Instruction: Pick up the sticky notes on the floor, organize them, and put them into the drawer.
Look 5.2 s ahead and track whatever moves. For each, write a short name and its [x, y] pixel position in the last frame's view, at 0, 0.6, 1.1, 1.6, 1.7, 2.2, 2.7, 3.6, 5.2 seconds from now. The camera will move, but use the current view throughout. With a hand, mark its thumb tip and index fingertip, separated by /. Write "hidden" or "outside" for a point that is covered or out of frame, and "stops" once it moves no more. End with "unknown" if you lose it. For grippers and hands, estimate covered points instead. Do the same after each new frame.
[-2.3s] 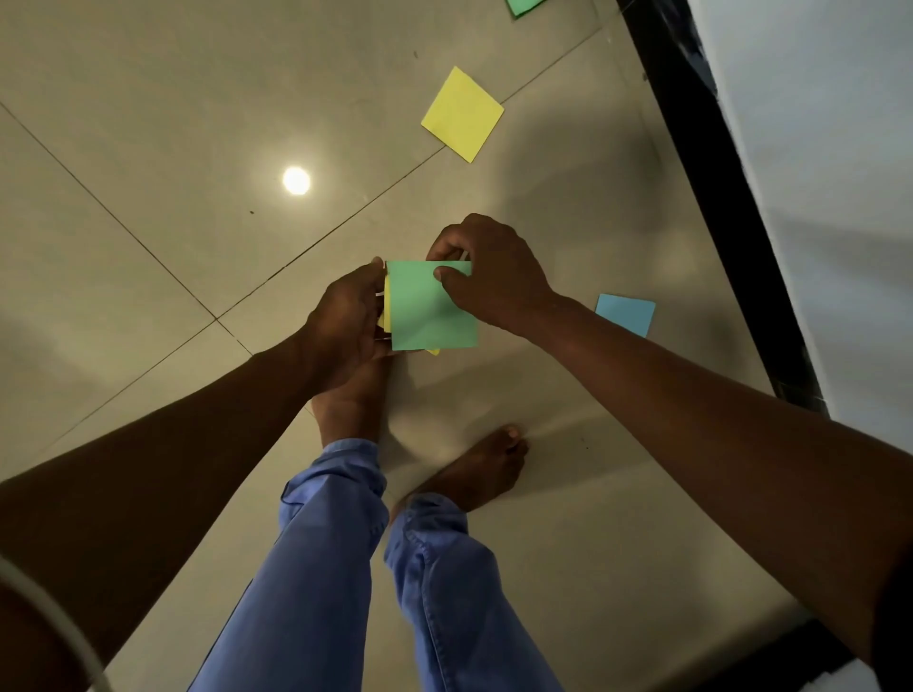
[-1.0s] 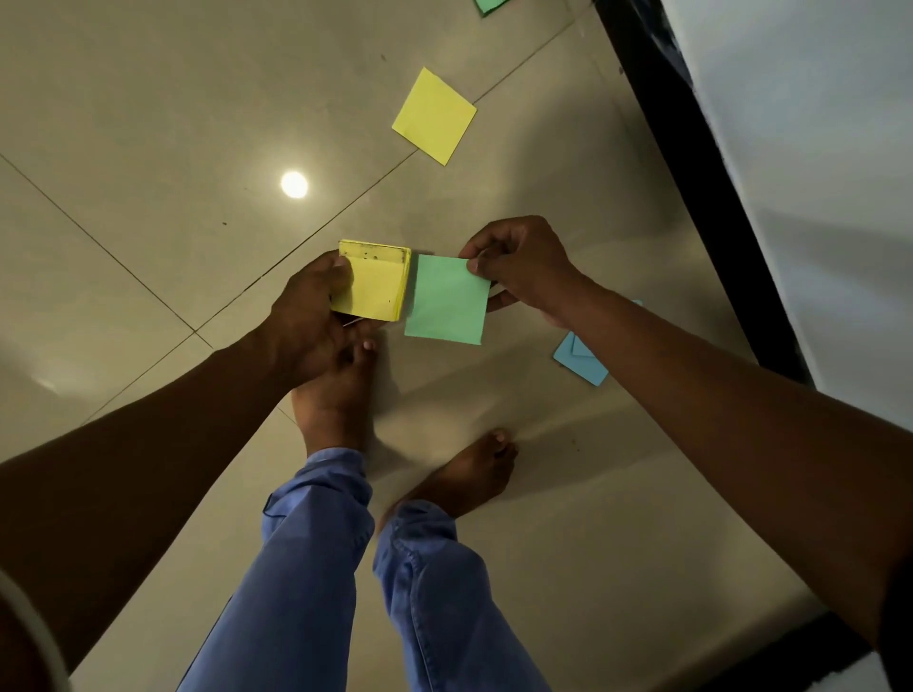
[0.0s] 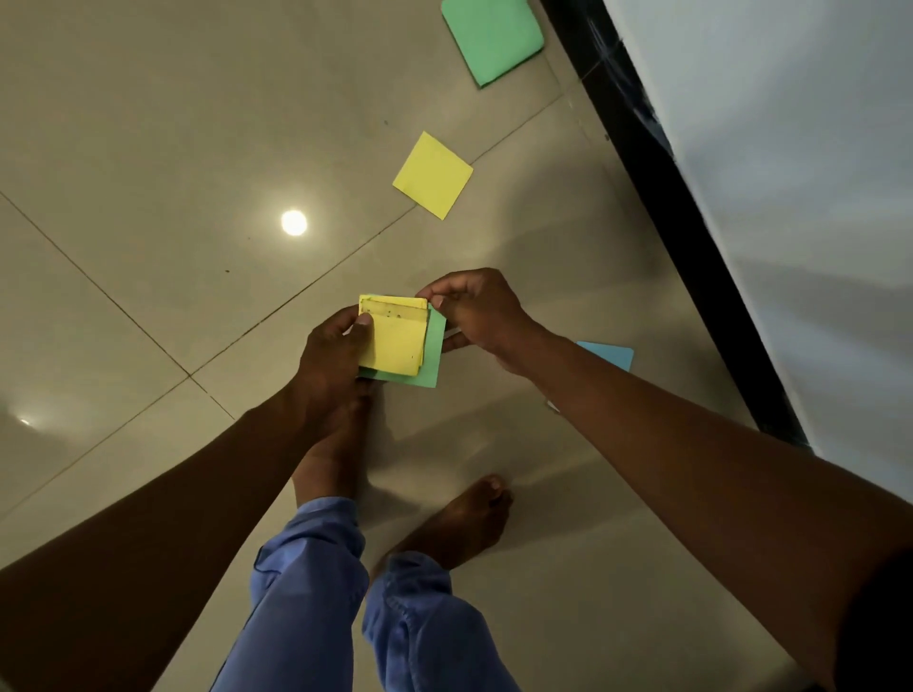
stack of sticky notes with yellow top: [394, 335] [324, 327] [328, 322] [373, 332] [384, 341] [431, 347] [455, 363] [450, 383] [461, 389]
green sticky note: [425, 357] [364, 340] [368, 335] [410, 355] [419, 361] [440, 382] [482, 392] [474, 413] [485, 420]
yellow sticky note: [432, 175] [422, 172] [427, 189] [405, 269] [409, 297] [435, 341] hidden hidden hidden
blue sticky notes: [608, 358] [608, 358] [608, 358] [608, 358] [608, 358] [608, 358] [608, 370] [595, 377] [589, 393]
left hand: [365, 314]/[381, 309] [286, 307]/[305, 296] [292, 304]/[309, 294] [345, 306]/[359, 302] [357, 307]/[375, 304] [401, 318]/[414, 318] [445, 349]/[440, 336] [442, 366]/[432, 351] [457, 373]/[454, 361]
right hand: [437, 301]/[423, 304] [430, 191]/[455, 139] [458, 187]/[459, 158] [443, 273]/[440, 264] [445, 302]/[445, 293] [458, 350]/[470, 338] [573, 380]/[600, 368] [586, 381]/[644, 355] [584, 388]/[611, 402]

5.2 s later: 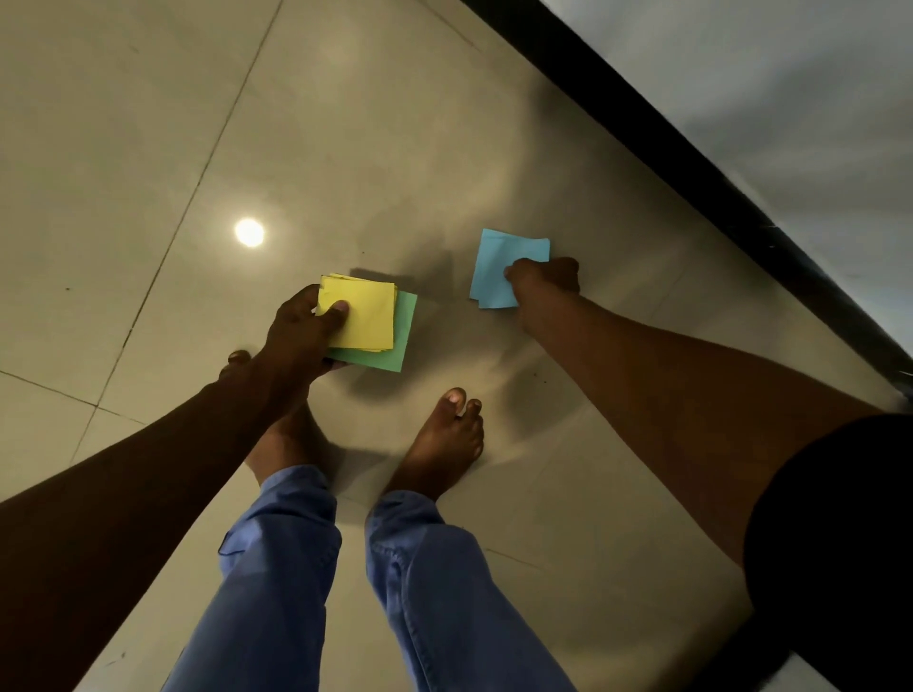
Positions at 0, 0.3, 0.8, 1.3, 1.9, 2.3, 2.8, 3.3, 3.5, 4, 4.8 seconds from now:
stack of sticky notes with yellow top: [359, 315] [360, 305] [316, 267] [242, 243] [171, 228] [142, 239] [166, 249] [117, 228] [81, 213] hidden hidden
green sticky note: [399, 338] [402, 327] [367, 291] [299, 255] [225, 221] [191, 226] [211, 237] [178, 220] [157, 213] hidden hidden
blue sticky notes: [506, 268] [494, 271] [396, 265] [285, 230] hidden hidden hidden hidden hidden hidden hidden
green sticky note pad: outside outside outside outside outside outside outside [141, 43] [159, 105] hidden hidden
left hand: [342, 300]/[342, 289] [340, 292]/[344, 282] [301, 256]/[317, 235] [208, 238]/[220, 216] [136, 225]/[141, 208] [112, 238]/[115, 219] [135, 251]/[140, 231] [87, 233]/[87, 207] [32, 211]/[34, 173] unknown
right hand: [506, 265]/[544, 270] [494, 280]/[526, 270] [407, 266]/[393, 247] [296, 161]/[263, 212] [190, 89]/[227, 110] outside outside [185, 51]/[173, 24] [165, 83]/[170, 68] unknown

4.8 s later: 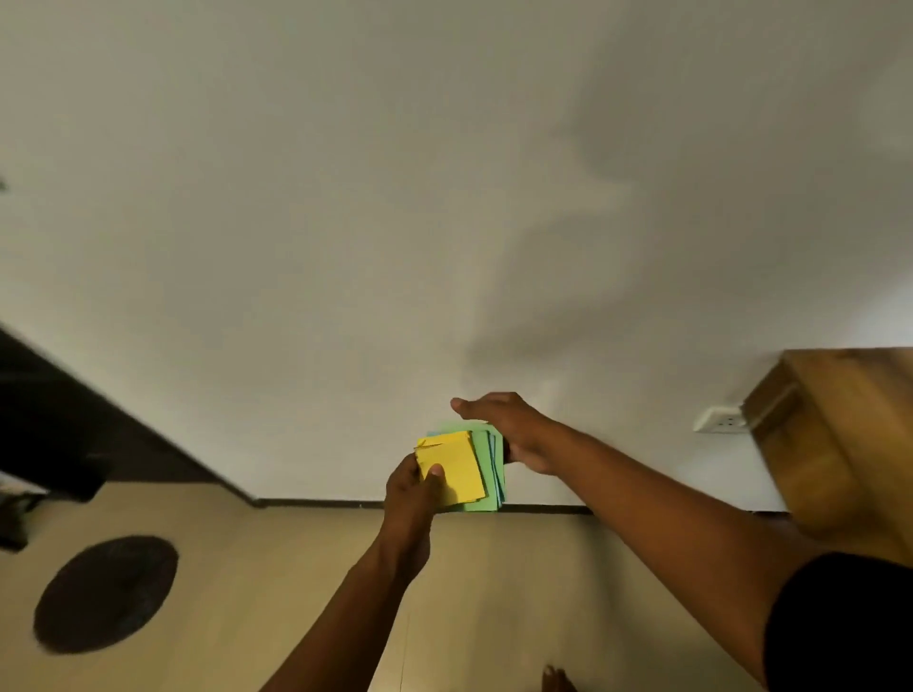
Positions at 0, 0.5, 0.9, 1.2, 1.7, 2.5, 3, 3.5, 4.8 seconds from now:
stack of sticky notes with yellow top: [455, 468] [559, 449] [732, 529] outside outside outside outside outside outside
left hand: [437, 466]/[443, 452] [540, 441]/[545, 425] [716, 513]/[732, 503] outside outside outside outside outside [839, 545]/[860, 598]
right hand: [453, 404]/[464, 422] [564, 455]/[597, 433] [750, 549]/[790, 527] outside outside outside outside outside outside

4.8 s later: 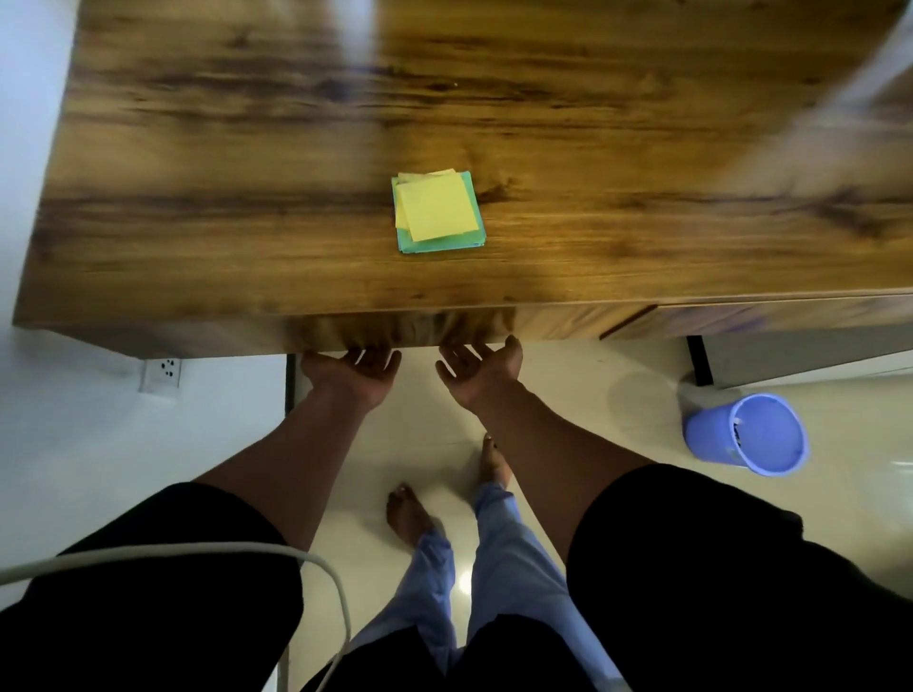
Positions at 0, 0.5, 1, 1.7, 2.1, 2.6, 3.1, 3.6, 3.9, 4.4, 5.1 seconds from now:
wooden desk drawer: [357, 331] [372, 346] [380, 377] [401, 449] [395, 418] [397, 427] [396, 452] [394, 472] [394, 484] [397, 503] [415, 482]
left hand: [320, 338]/[366, 332] [317, 375]/[366, 359] [318, 424]/[368, 409] [383, 492]/[360, 465] [409, 471]/[395, 437] [414, 496]/[397, 499] [415, 562]/[403, 539] [424, 632]/[406, 588] [426, 661]/[404, 640] outside [415, 666]/[398, 671]
right hand: [503, 336]/[462, 335] [510, 355]/[463, 357] [522, 407]/[469, 410] [437, 505]/[439, 512] [458, 456]/[468, 450] [457, 480]/[472, 475] [464, 544]/[487, 537] [472, 613]/[484, 583] [472, 648]/[482, 602] outside/[489, 673] [471, 622]/[473, 607]

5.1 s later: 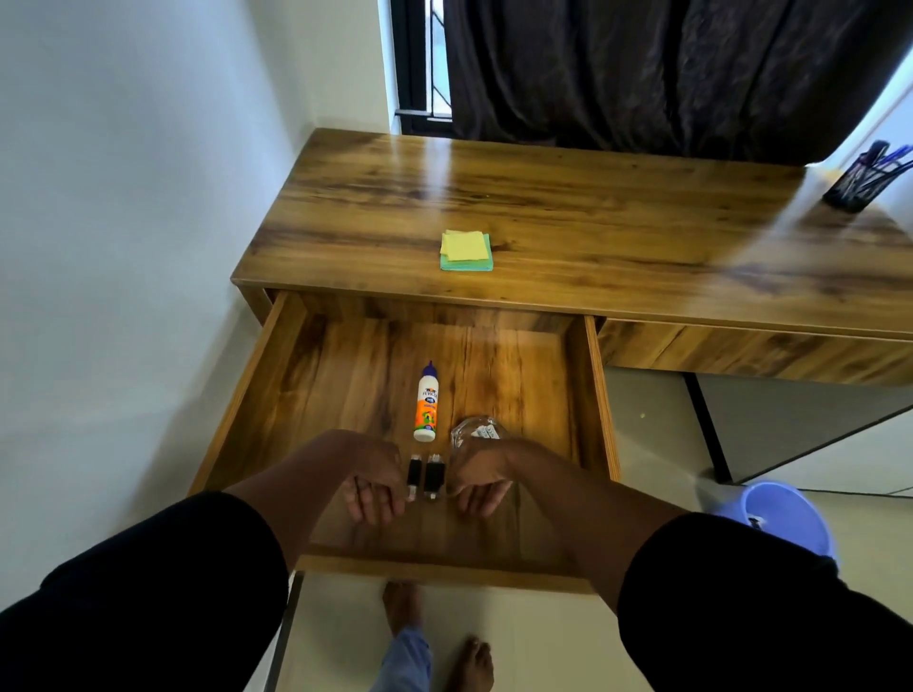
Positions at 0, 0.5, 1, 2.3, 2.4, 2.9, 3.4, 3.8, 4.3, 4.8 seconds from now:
stack of sticky notes with yellow top: [465, 250] [465, 250] [460, 241] [443, 245] [434, 255] [385, 356] [337, 367] [328, 346] [332, 336] [371, 353]
left hand: [408, 502]/[395, 513] [412, 292]/[417, 305] [437, 238]/[435, 241] [437, 277]/[428, 261] [427, 285]/[409, 273] [376, 382]/[373, 376] [336, 408]/[328, 402] [335, 405]/[324, 398] [343, 397]/[326, 388] [407, 499]/[405, 473]
right hand: [452, 494]/[456, 498] [471, 277]/[477, 278] [477, 243]/[497, 245] [460, 273]/[477, 260] [451, 284]/[467, 272] [400, 388]/[420, 373] [363, 408]/[383, 393] [364, 400]/[381, 387] [365, 390]/[383, 379] [406, 453]/[416, 441]

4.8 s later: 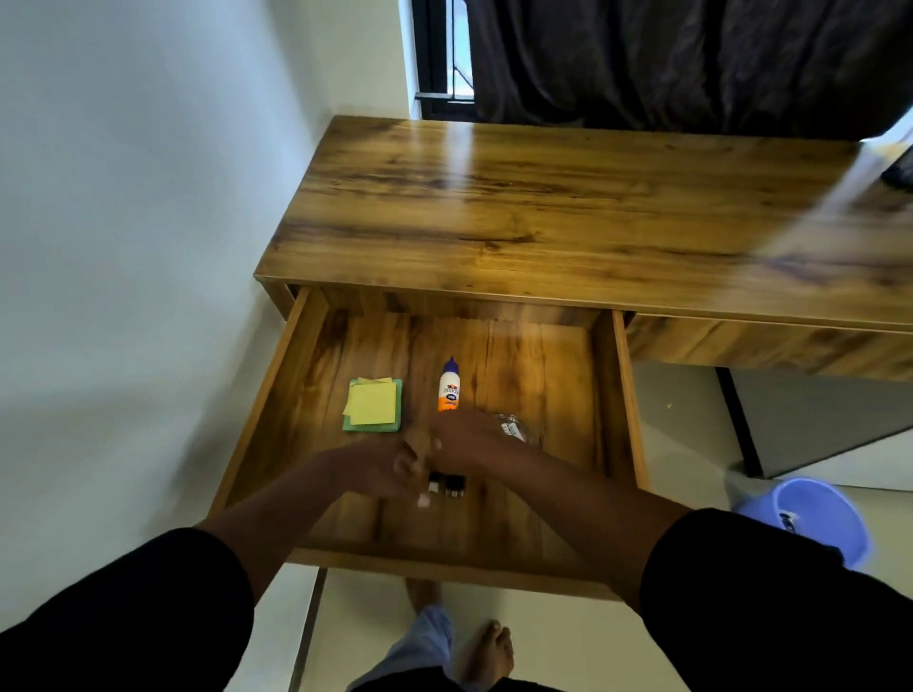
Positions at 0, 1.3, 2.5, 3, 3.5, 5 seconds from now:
wooden desk drawer: [439, 439] [438, 405] [442, 348] [442, 332] [434, 322] [457, 299]
left hand: [429, 502]/[427, 474] [455, 516]/[453, 471] [469, 364]/[466, 277] [466, 335]/[472, 276] [470, 302]/[470, 285] [482, 283]/[479, 271]
right hand: [428, 455]/[438, 443] [471, 510]/[472, 492] [479, 360]/[501, 279] [488, 333]/[497, 281] [485, 312]/[502, 279] [514, 268]/[516, 267]

